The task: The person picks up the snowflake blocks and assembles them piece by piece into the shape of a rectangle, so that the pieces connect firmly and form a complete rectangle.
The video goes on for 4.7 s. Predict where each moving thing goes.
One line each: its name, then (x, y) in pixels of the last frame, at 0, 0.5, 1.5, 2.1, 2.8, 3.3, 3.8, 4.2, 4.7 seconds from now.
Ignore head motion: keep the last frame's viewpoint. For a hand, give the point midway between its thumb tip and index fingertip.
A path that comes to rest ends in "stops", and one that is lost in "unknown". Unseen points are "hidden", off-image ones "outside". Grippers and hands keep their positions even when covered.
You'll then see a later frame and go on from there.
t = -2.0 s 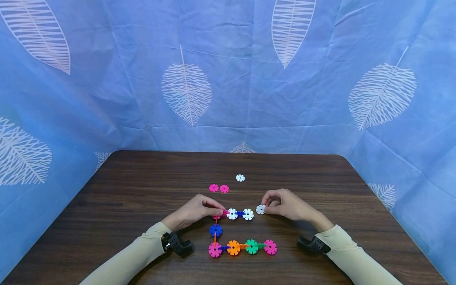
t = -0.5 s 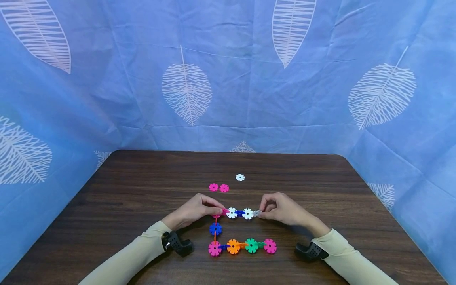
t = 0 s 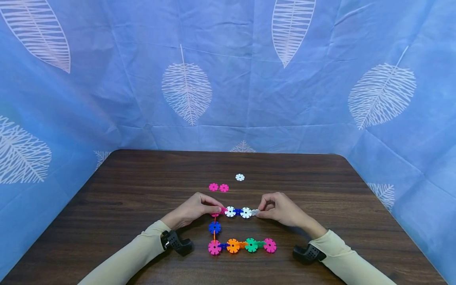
white snowflake block: (240, 177) (240, 177) (240, 177) (240, 177) (239, 176) (242, 178) (245, 180) (248, 182) (257, 188)
right hand: (263, 215) (262, 214) (261, 208) (255, 185) (244, 178) (245, 180) (249, 181) (252, 182) (260, 188)

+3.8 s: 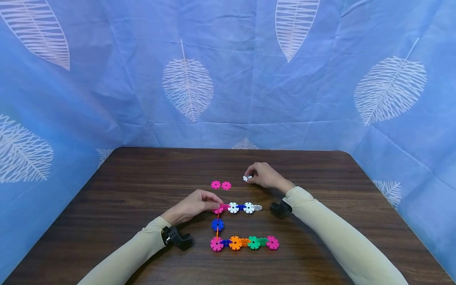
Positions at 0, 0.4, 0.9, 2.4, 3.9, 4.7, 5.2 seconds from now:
white snowflake block: (247, 178) (251, 180) (260, 186) (272, 206) (264, 207) stops
right hand: (251, 179) (255, 180) (263, 186) (275, 203) (268, 204) stops

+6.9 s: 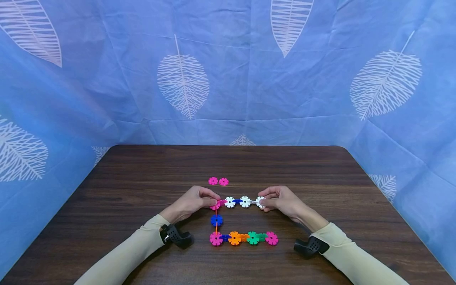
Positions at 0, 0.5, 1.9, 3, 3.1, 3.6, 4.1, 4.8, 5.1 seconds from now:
multicolored snowflake block assembly: (217, 221) (216, 221) (212, 224) (212, 229) (212, 230) (214, 235) (213, 237) (226, 261) (227, 264)
white snowflake block: (253, 202) (253, 201) (248, 204) (245, 203) (245, 203) (241, 198) (237, 193) (226, 207) (222, 213)
white snowflake block: (261, 203) (260, 201) (256, 204) (252, 202) (252, 203) (252, 205) (243, 189) (227, 202) (223, 205)
left hand: (224, 201) (224, 201) (243, 203) (250, 204) (251, 205) (252, 207) (242, 197) (232, 205) (229, 205)
right hand: (264, 199) (263, 197) (257, 203) (255, 199) (255, 199) (255, 200) (262, 196) (257, 211) (254, 210)

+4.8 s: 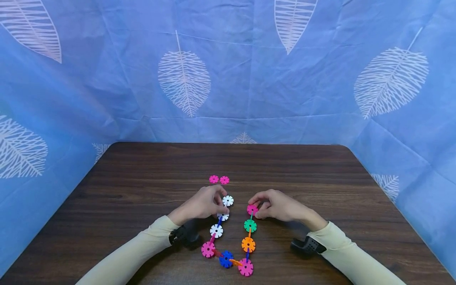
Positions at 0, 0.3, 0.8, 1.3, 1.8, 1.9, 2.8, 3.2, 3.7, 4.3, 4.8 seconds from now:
multicolored snowflake block assembly: (227, 260) (227, 263) (227, 264) (228, 265) (227, 265) (227, 265) (227, 267) (227, 266) (228, 266) stops
white snowflake block: (227, 206) (223, 211) (220, 212) stops
white snowflake block: (228, 201) (224, 203) (222, 205) stops
pink snowflake block: (224, 180) (224, 180) (224, 180) (224, 180) (226, 183) (226, 183) (233, 200) (229, 204) stops
left hand: (233, 204) (230, 204) (225, 201) stops
right hand: (257, 210) (255, 209) (243, 186) (229, 178) (229, 182) (229, 183) (239, 202) (235, 205) stops

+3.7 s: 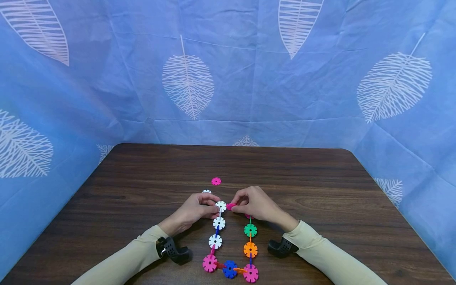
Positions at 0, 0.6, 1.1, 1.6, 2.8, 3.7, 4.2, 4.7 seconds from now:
pink snowflake block: (216, 181) (216, 181) (216, 181) (216, 181) (216, 181) (238, 189) (252, 193) (249, 196)
right hand: (236, 209) (237, 209) (236, 209) (235, 209) (226, 181) (244, 191) (255, 194) (253, 196)

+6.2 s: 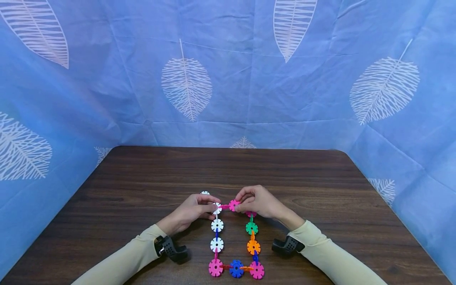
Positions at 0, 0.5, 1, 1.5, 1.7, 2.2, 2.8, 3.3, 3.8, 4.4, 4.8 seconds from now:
white snowflake block: (205, 193) (205, 193) (205, 193) (205, 193) (205, 193) (205, 193) (207, 195) (235, 190) (256, 197) (252, 196) (242, 206)
right hand: (241, 205) (241, 206) (238, 208) (240, 199) (236, 190) (219, 186) (215, 194) (243, 191) (262, 197) (258, 197) (250, 206)

